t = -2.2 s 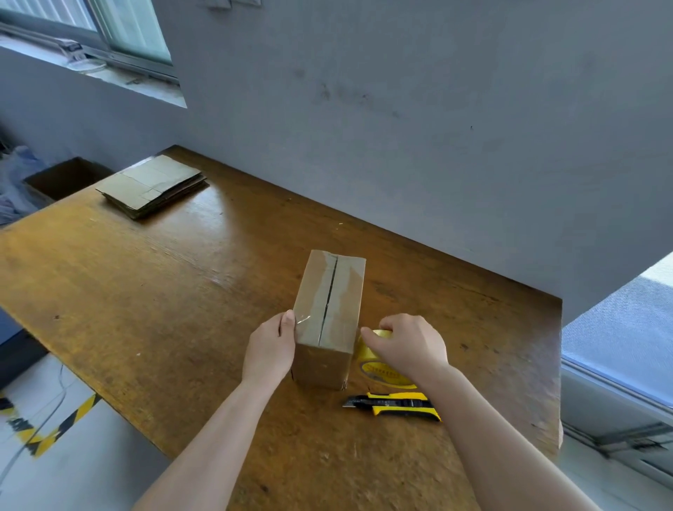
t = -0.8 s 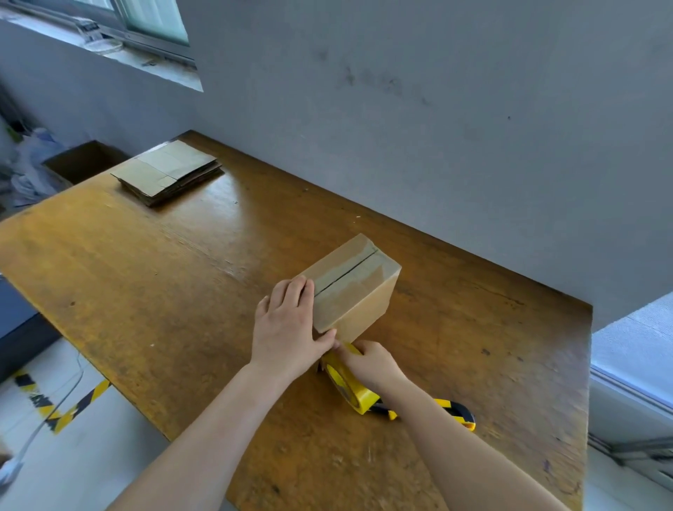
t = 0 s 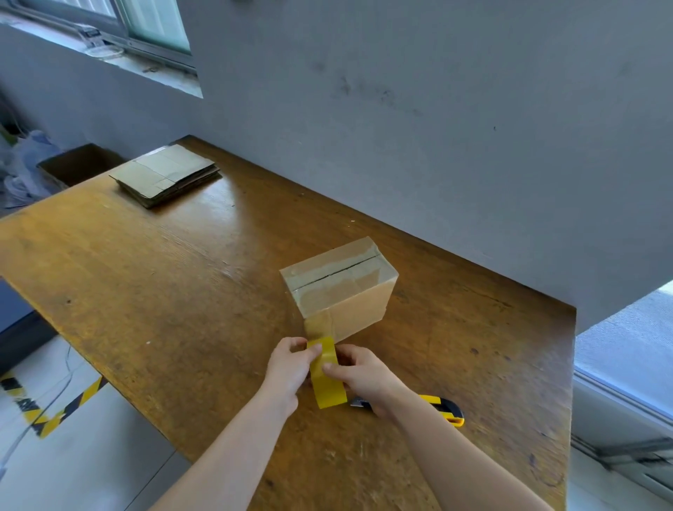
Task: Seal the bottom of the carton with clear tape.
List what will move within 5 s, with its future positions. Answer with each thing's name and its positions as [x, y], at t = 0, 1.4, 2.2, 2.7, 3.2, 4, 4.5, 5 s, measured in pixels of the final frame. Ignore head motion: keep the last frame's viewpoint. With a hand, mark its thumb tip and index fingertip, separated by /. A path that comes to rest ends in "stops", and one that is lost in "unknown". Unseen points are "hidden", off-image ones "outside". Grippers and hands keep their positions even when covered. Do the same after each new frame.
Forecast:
small brown taped carton: [342, 290] [342, 290] [343, 280] [350, 286] [346, 287] [299, 315] [272, 351] [272, 351]
yellowish roll of clear tape: [326, 372] [317, 372] [306, 374] [305, 389] [288, 387] [244, 360] [211, 345] [257, 328]
yellow and black utility knife: [426, 408] [372, 325] [368, 398] stops
left hand: [320, 343]/[312, 342] [318, 340]/[311, 336] [310, 338]/[309, 336] [307, 343]/[312, 348] [290, 339]/[295, 345] [252, 302]/[255, 311] [211, 276]/[210, 291] [242, 302]/[221, 241]
right hand: [321, 361]/[320, 350] [348, 319]/[340, 315] [320, 319]/[332, 297] [314, 327]/[318, 288] [298, 326]/[312, 288] [309, 348]/[321, 278] [248, 296]/[260, 303] [247, 285]/[246, 291]

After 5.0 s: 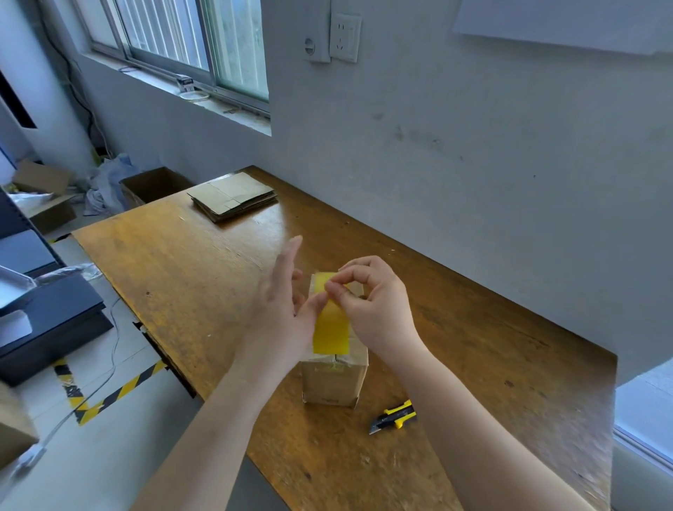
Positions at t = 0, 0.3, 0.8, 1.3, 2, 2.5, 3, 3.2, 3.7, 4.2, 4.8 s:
small brown taped carton: [335, 360] [335, 360] [335, 360] [335, 360] [335, 360] [335, 360] [335, 360] [335, 360] [335, 360] [335, 360] [335, 340]
yellowish roll of clear tape: [331, 315] [342, 324] [332, 328] [338, 307] [338, 304] [367, 322] [382, 325] [388, 339] [387, 348] [386, 349] [390, 353]
left hand: [322, 294]/[311, 243] [320, 283]/[320, 283] [302, 250]/[314, 259] [321, 278]/[307, 232] [306, 274]/[310, 281] [298, 289]/[306, 297] [271, 301]/[279, 309] [277, 318]/[285, 327] [288, 335]/[295, 344] [301, 345]/[296, 348] [296, 361]/[305, 346]
right hand: [326, 280]/[327, 284] [331, 276]/[331, 279] [336, 298]/[347, 266] [326, 295]/[338, 249] [318, 313]/[334, 310] [343, 287]/[363, 308] [353, 288]/[371, 304] [348, 304]/[373, 311] [346, 314]/[374, 321] [350, 315]/[377, 328] [353, 316]/[379, 329]

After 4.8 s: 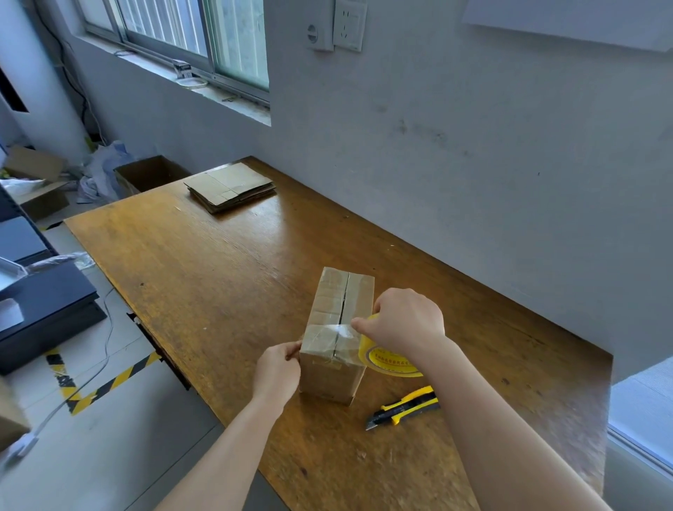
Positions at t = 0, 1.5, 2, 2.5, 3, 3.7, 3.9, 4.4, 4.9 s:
small brown taped carton: [336, 337] [346, 333] [355, 315] [353, 311] [352, 302] [352, 296] stops
yellowish roll of clear tape: [390, 350] [393, 378] [373, 377] [356, 389] [350, 382] [339, 371] [335, 367] [328, 366] [324, 367]
yellow and black utility knife: [406, 408] [406, 408] [406, 408] [406, 408] [406, 408] [406, 408] [406, 408] [392, 363] [380, 321]
left hand: [293, 356]/[303, 341] [308, 319]/[318, 319] [340, 316]/[304, 288] [338, 312]/[317, 279] [340, 335]/[315, 276] [332, 339]/[319, 347] [330, 347]/[322, 340] [327, 345]/[321, 337] [327, 343]/[319, 336]
right hand: [353, 312]/[380, 326] [373, 338]/[389, 361] [364, 345]/[372, 365] [342, 354]/[345, 357] [330, 348]/[339, 346] [327, 358]/[329, 349] [362, 366]/[356, 350] [384, 373]/[388, 364] [365, 336]/[354, 327]

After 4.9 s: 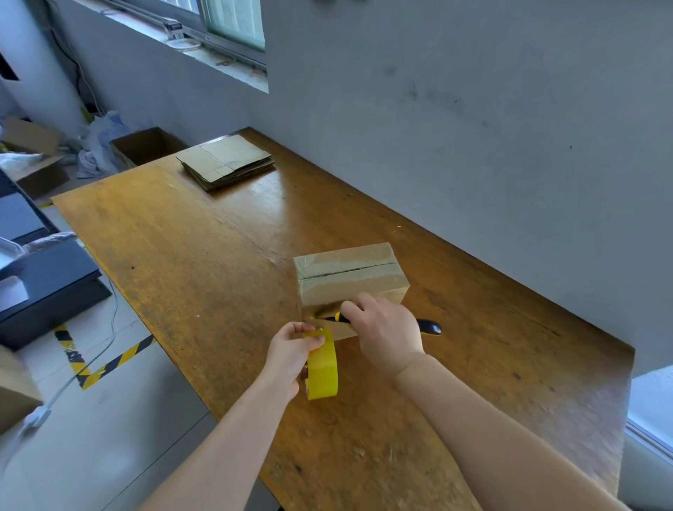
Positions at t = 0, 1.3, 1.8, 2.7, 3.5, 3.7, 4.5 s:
yellowish roll of clear tape: [321, 363] [300, 371] [291, 367] [294, 368] [283, 370] [286, 361] [286, 361]
yellow and black utility knife: [381, 323] [388, 407] stops
left hand: [324, 337]/[316, 329] [312, 332]/[316, 339] [305, 331]/[308, 334] [306, 336]/[309, 331] [314, 335]/[295, 325] [335, 298]/[317, 243] [316, 257]/[289, 253]
right hand: [366, 331]/[353, 322] [313, 316]/[317, 280] [297, 321]/[318, 283] [310, 353]/[313, 357] [362, 288]/[374, 265] [350, 285]/[372, 250] [368, 265]/[403, 260]

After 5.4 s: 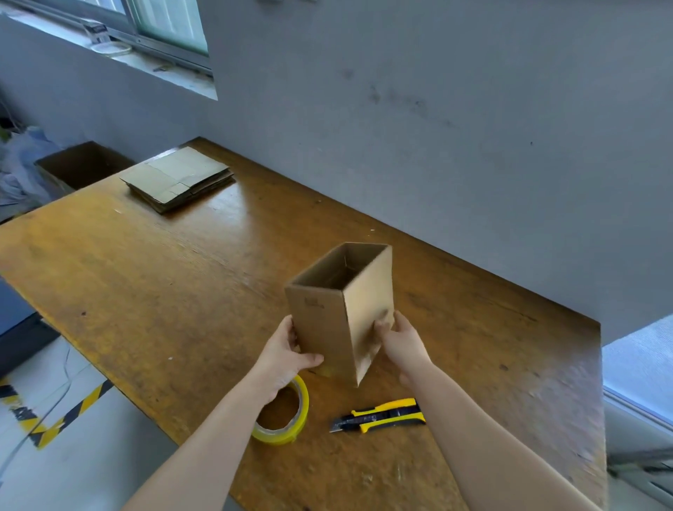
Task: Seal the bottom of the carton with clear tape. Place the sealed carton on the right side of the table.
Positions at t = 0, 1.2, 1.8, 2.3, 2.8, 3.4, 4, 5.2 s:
small brown taped carton: [343, 311] [437, 298] [564, 321] [574, 320] [591, 314] stops
left hand: [325, 364]/[315, 319] [409, 293]/[404, 281] [569, 305]/[553, 298] [592, 305]/[573, 294] [488, 293]/[476, 269] [186, 273]/[188, 259] [19, 265]/[23, 254] [135, 187]/[135, 171]
right hand: [380, 319]/[395, 310] [472, 307]/[471, 305] [635, 334]/[630, 334] [656, 332]/[640, 330] [573, 301]/[587, 284] [283, 285]/[295, 253] [119, 260]/[136, 237] [163, 194]/[185, 196]

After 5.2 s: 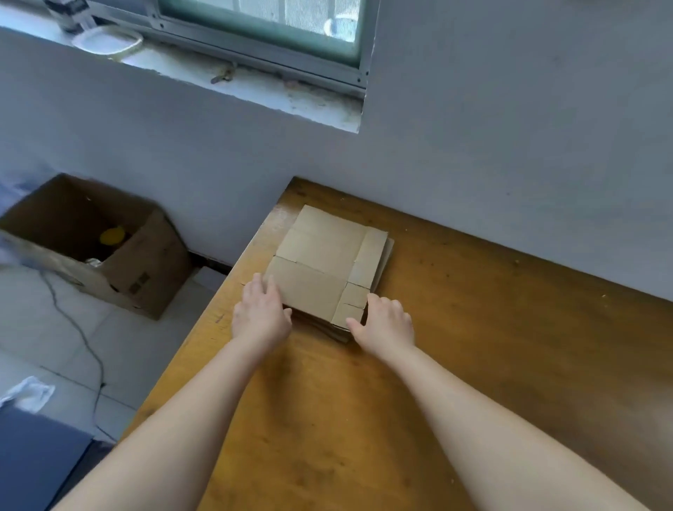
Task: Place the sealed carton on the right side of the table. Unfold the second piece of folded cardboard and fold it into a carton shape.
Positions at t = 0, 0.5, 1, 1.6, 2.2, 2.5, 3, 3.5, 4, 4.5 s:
folded cardboard box blank: [325, 264] [329, 275] [431, 306] outside outside outside outside outside outside outside
left hand: [289, 305]/[270, 274] [289, 282]/[270, 275] [392, 341]/[377, 323] outside/[644, 483] outside outside outside outside outside outside
right hand: [348, 314]/[368, 304] [372, 300]/[385, 298] [500, 357]/[507, 344] outside outside outside outside outside outside outside

